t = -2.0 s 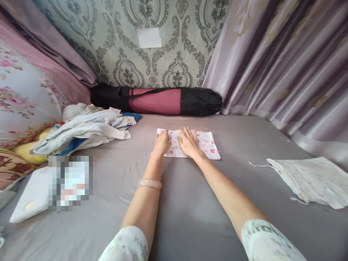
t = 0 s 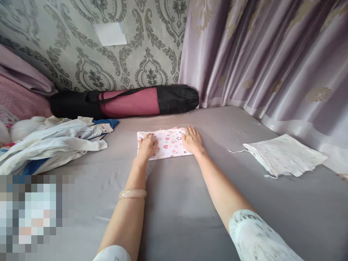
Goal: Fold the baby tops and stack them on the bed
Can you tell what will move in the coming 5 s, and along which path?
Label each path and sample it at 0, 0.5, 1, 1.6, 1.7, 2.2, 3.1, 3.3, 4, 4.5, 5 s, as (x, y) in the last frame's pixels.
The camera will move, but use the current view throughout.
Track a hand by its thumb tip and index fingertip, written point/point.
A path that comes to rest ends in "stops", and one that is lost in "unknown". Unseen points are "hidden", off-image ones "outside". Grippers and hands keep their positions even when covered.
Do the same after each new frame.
pink patterned baby top: (169, 143) (168, 143) (169, 143) (170, 143) (171, 143) (170, 144) (169, 141) (168, 137) (172, 145) (172, 156) (172, 157)
left hand: (155, 141)/(156, 135) (164, 140)/(161, 134) (171, 143)/(163, 135) (152, 136)/(155, 133) (152, 137)/(154, 132) (151, 137)/(153, 134) (145, 136)/(141, 135) (140, 129)/(140, 127) (139, 148)/(146, 145) (136, 171)/(149, 166) (142, 166)/(150, 160)
right hand: (183, 134)/(186, 129) (179, 134)/(182, 128) (179, 136)/(181, 129) (186, 131)/(182, 130) (186, 132)/(183, 128) (186, 133)/(186, 129) (192, 128)/(189, 126) (195, 122)/(192, 120) (203, 141)/(195, 140) (205, 160)/(195, 159) (202, 157)/(192, 156)

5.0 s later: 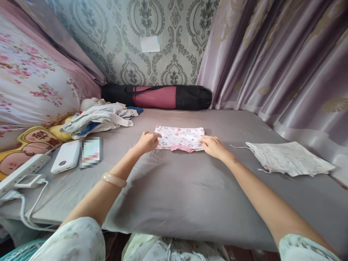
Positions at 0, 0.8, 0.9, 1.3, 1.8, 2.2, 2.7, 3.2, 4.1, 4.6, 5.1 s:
left hand: (156, 140)/(163, 139) (177, 134)/(177, 130) (177, 133)/(176, 130) (174, 132)/(168, 129) (166, 133)/(165, 129) (172, 133)/(169, 129) unknown
right hand: (204, 143)/(197, 142) (180, 135)/(179, 130) (181, 134)/(182, 129) (188, 133)/(192, 129) (195, 133)/(197, 131) (191, 132)/(193, 129) (184, 139)/(184, 133) (193, 132)/(195, 128) (186, 134)/(187, 130) (186, 135)/(186, 131) (176, 135)/(176, 130)

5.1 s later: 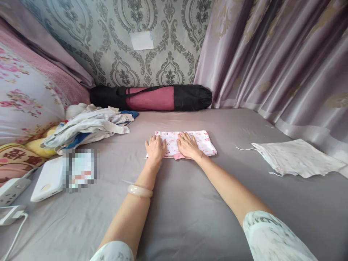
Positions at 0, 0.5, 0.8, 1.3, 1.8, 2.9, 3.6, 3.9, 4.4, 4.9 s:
left hand: (163, 141)/(162, 138) (156, 139)/(156, 136) (149, 135)/(151, 134) (146, 134)/(148, 132) (144, 134)/(146, 133) (155, 136)/(158, 132) (163, 141)/(164, 136) (171, 142)/(170, 137) stops
right hand: (178, 140)/(178, 135) (171, 139)/(172, 133) (165, 140)/(168, 135) (161, 139)/(163, 133) unknown

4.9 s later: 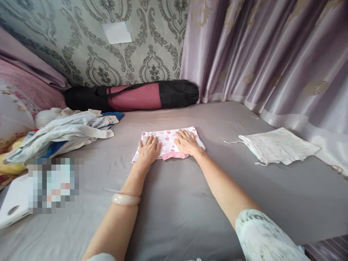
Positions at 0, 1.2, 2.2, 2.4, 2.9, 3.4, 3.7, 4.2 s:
left hand: (160, 143)/(158, 138) (161, 142)/(158, 135) (171, 152)/(168, 139) (165, 145)/(164, 138) (142, 141)/(141, 147) (146, 143)/(143, 145) (146, 143)/(141, 147) (158, 131)/(153, 132)
right hand: (175, 139)/(176, 133) (183, 134)/(185, 128) (174, 139)/(172, 133) (192, 131)/(189, 131) (196, 135)/(200, 138) (192, 135)/(193, 138) (192, 133)/(191, 136) (199, 136)/(203, 137)

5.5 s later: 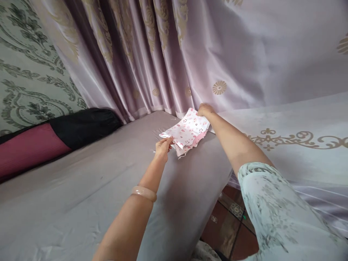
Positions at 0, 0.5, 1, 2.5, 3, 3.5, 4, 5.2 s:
pink patterned baby top: (187, 130) (185, 133) (186, 135) (182, 141) (127, 171) stops
left hand: (175, 136)/(172, 141) (175, 140)/(172, 148) unknown
right hand: (199, 115)/(200, 111) (200, 120)/(197, 120) (196, 128)/(199, 120) (180, 133)/(182, 129) (170, 142)/(172, 137) unknown

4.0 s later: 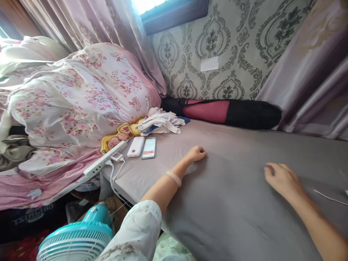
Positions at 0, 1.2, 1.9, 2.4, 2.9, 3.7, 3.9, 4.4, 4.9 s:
white long-sleeved baby top: (162, 120) hidden (168, 114) (189, 125) (204, 136) (217, 140) (219, 143) (240, 151) (243, 161)
right hand: (268, 166)/(265, 161) (222, 162)/(220, 163) (223, 161)/(221, 163) (223, 161)/(221, 163) (225, 157)/(222, 153) (244, 142)/(240, 143) (260, 138)/(256, 141) (295, 136)/(289, 140) (280, 156)/(279, 161)

